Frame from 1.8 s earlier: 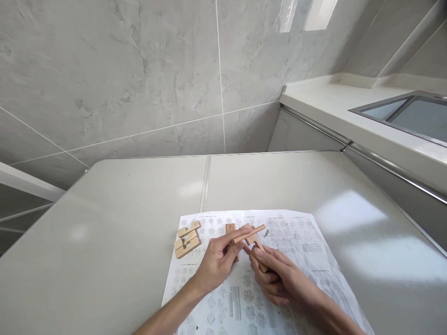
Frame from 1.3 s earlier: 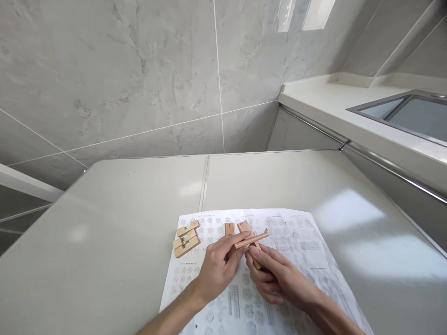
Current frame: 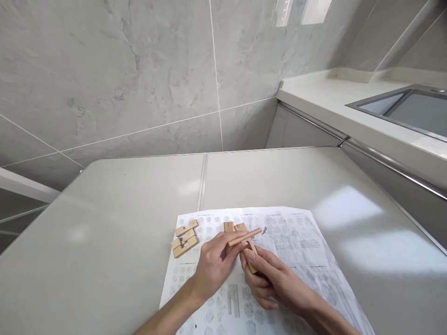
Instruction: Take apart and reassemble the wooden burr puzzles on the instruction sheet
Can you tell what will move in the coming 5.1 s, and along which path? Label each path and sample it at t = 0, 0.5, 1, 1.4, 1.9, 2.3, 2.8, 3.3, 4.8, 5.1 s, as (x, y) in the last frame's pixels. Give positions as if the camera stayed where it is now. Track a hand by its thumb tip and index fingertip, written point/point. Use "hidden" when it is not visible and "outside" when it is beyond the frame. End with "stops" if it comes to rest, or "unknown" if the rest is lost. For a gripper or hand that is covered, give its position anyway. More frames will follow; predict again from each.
brown notched wooden slat: (248, 246) (248, 246) (248, 246) (256, 235) (257, 233) (260, 231) (259, 232) (252, 239) (251, 244) (248, 246)
brown slotted wooden slat: (245, 237) (246, 239) (246, 238) (254, 227) (255, 227) (258, 224) (257, 225) (253, 231) (252, 236) (252, 237)
brown wooden slat with T-shaped notch: (229, 230) (229, 230) (229, 230) (228, 240) (226, 242) (204, 240) (228, 228) (232, 236) (232, 242) (233, 242)
left hand: (241, 242)/(246, 236) (241, 243)/(247, 238) (241, 244)/(247, 235) (240, 257)/(231, 212) (238, 262)/(235, 218) (208, 227)/(222, 246) (224, 223)/(234, 231) (230, 231)/(243, 233) (232, 234)/(238, 241) (229, 233)/(234, 237)
right hand: (246, 249)/(246, 269) (246, 249)/(245, 268) (246, 250)/(246, 269) (256, 237)/(254, 255) (256, 234)/(254, 252) (261, 232)/(260, 250) (258, 233)/(257, 251) (254, 241)/(255, 260) (251, 249)/(252, 268) (248, 250)/(249, 269)

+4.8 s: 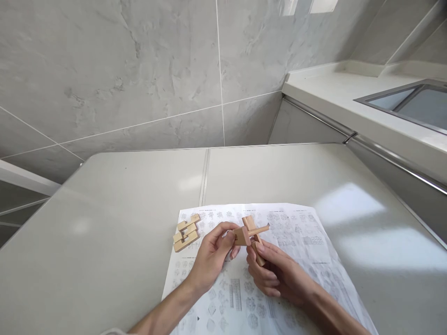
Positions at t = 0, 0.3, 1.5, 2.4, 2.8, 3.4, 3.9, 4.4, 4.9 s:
brown notched wooden slat: (254, 239) (252, 241) (254, 254) (250, 253) (250, 256) (252, 258) (256, 241) (289, 205) (296, 202)
brown slotted wooden slat: (256, 232) (256, 233) (246, 245) (245, 245) (246, 248) (250, 255) (251, 237) (292, 204) (300, 204)
brown wooden slat with T-shaped notch: (240, 237) (240, 237) (253, 244) (253, 242) (253, 246) (257, 253) (260, 237) (290, 206) (304, 203)
left hand: (235, 229)/(241, 236) (232, 228)/(237, 232) (239, 235)/(238, 249) (239, 233)/(239, 250) (240, 235)/(235, 255) (243, 242)/(236, 263) (239, 236)/(249, 235) (248, 244)/(252, 244) (252, 252)/(255, 252)
right hand: (255, 244)/(255, 262) (251, 245)/(252, 263) (258, 270)/(267, 281) (251, 272)/(251, 291) (255, 279)/(268, 302) (257, 278)/(268, 298) (257, 257)/(261, 279) (281, 209)/(273, 221) (296, 204)/(292, 213)

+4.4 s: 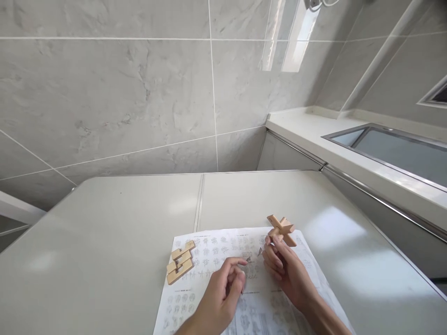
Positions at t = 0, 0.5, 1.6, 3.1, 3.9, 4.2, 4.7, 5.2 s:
brown notched wooden slat: (281, 230) (287, 227) (292, 230) stops
brown wooden slat with T-shaped notch: (281, 231) (293, 228) stops
pale notched wooden bar: (183, 249) (183, 249) (180, 249) (227, 272) (219, 263) (223, 268) (228, 268) (240, 255)
pale notched wooden bar: (179, 262) (179, 262) (177, 263) (236, 273) (235, 266) stops
pale notched wooden bar: (180, 272) (180, 272) (179, 271) (242, 281) (249, 268) (248, 266) (244, 298) (246, 291)
left hand: (245, 271)/(249, 272) (249, 279)/(252, 280) (184, 271)/(178, 242) (237, 304)/(233, 251) (227, 277)/(216, 250) (234, 284)/(222, 250) (235, 284)/(225, 253) (233, 284)/(226, 259)
right hand: (273, 235)/(268, 247) (286, 229)/(284, 238) (261, 253)/(266, 266) (244, 287)/(244, 267) (253, 288)/(248, 249) (250, 285)/(246, 248) outside/(235, 270) (254, 332)/(235, 266)

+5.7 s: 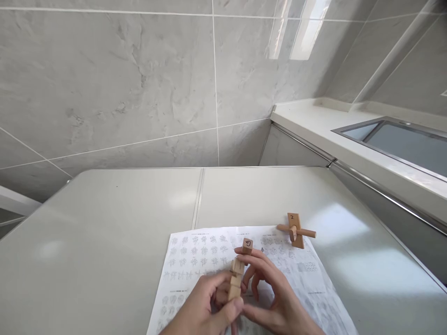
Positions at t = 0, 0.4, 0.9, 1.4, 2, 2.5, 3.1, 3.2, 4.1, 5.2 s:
pale notched wooden bar: (246, 250) (251, 252) (241, 266) (235, 273) (236, 273) (235, 275) (234, 275) (233, 274) (225, 266) (219, 269)
pale notched wooden bar: (233, 277) (233, 277) (233, 277) (233, 277) (233, 277) (233, 277) (233, 277) (233, 277) (233, 277) (228, 286)
pale notched wooden bar: (235, 281) (227, 263) (228, 264) (232, 267) (235, 269) (240, 272) (244, 273) (243, 273) (233, 262) (223, 261)
left hand: (249, 299)/(247, 302) (228, 268)/(231, 264) (232, 271)/(235, 265) (240, 281)/(237, 283) (242, 286)/(238, 292) (247, 291)/(241, 294) (245, 287)/(246, 295) (245, 286)/(245, 296) (228, 264)/(230, 280) (220, 257)/(218, 281)
right hand: (237, 303)/(238, 260) (258, 260)/(253, 251) (247, 274)/(241, 267) (243, 278)/(244, 274) (243, 281)/(250, 276) (242, 282)/(250, 276) (239, 286)/(248, 279) (238, 288)/(248, 279) (235, 293)/(243, 274) (246, 280)/(231, 272)

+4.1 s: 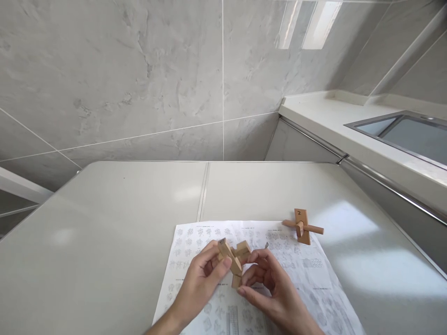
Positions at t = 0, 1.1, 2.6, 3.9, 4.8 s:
pale notched wooden bar: (230, 257) (224, 259) (230, 261) (233, 264) (235, 288)
pale notched wooden bar: (237, 278) (233, 277) (242, 271) (247, 274) (252, 294)
pale notched wooden bar: (237, 253) (227, 252) (238, 262) (241, 277) (245, 291)
left hand: (233, 255)/(234, 271) (225, 247)/(222, 271) (240, 276)/(239, 249) (253, 310)/(245, 254) (254, 319)/(250, 268)
right hand: (240, 284)/(247, 266) (250, 272)/(235, 263) (250, 272)/(244, 267) (252, 270)/(245, 273) (253, 273)/(254, 298)

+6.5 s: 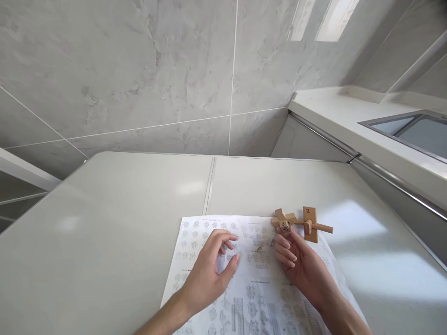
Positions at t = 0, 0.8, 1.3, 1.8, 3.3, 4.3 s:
left hand: (237, 254)/(239, 243) (234, 246)/(237, 250) (235, 247)/(238, 253) stops
right hand: (290, 224)/(288, 237) (261, 248)/(260, 263) (252, 258)/(254, 273) (250, 262)/(252, 275) stops

